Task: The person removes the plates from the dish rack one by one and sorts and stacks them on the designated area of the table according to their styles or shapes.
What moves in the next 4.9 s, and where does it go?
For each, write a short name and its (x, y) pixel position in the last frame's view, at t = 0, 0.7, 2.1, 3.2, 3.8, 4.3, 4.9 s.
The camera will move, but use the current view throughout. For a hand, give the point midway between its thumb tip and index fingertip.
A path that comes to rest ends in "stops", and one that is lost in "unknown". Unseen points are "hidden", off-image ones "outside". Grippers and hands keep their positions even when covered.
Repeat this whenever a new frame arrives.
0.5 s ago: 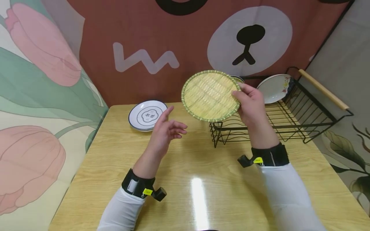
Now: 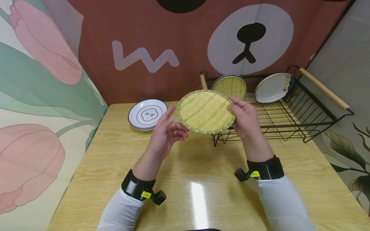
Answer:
woven bamboo plate with green rim: (206, 112) (201, 112) (176, 103) (184, 117) (185, 118) stops
left hand: (175, 112) (178, 113) (157, 106) (169, 120) (173, 120) (174, 122) (175, 123)
right hand: (229, 100) (225, 102) (198, 100) (198, 118) (202, 122) stops

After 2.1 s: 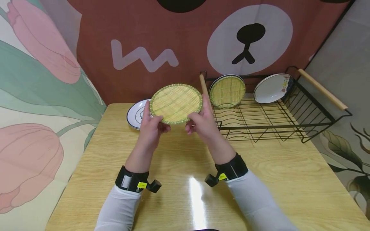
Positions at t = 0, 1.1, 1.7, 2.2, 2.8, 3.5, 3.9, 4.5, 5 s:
woven bamboo plate with green rim: (176, 103) (183, 118) (184, 118) stops
left hand: (157, 106) (168, 120) (172, 120) (173, 122) (174, 123) (177, 124) (178, 124) (174, 115) (176, 110)
right hand: (198, 100) (197, 118) (201, 122) (202, 123) (201, 122) (201, 123) (200, 124) (186, 115) (189, 99)

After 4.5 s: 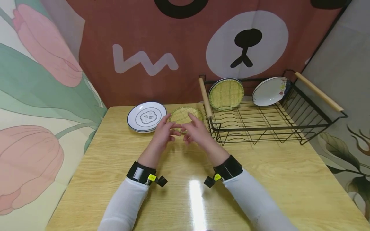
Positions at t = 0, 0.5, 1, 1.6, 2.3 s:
left hand: (174, 117) (176, 112) (183, 116) (186, 118) (185, 118)
right hand: (186, 117) (189, 101) (214, 74) (230, 79) (229, 82)

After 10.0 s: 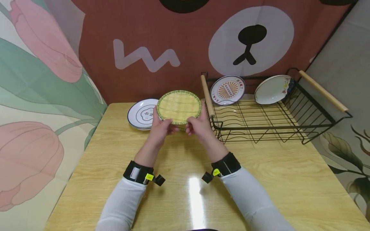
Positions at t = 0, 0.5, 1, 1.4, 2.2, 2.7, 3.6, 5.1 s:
woven bamboo plate with green rim: (179, 107) (183, 115) (185, 118) (186, 119) (186, 118) stops
left hand: (166, 111) (171, 118) (177, 124) (177, 125) (177, 123) stops
right hand: (196, 109) (199, 117) (200, 121) (202, 122) (197, 122) (197, 123) (198, 119) (200, 118)

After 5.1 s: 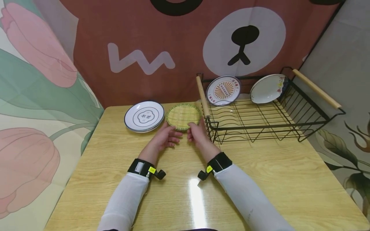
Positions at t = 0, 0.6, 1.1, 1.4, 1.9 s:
left hand: (175, 122) (172, 116) (175, 115) stops
right hand: (197, 119) (182, 118) (180, 123) (183, 118) (193, 85)

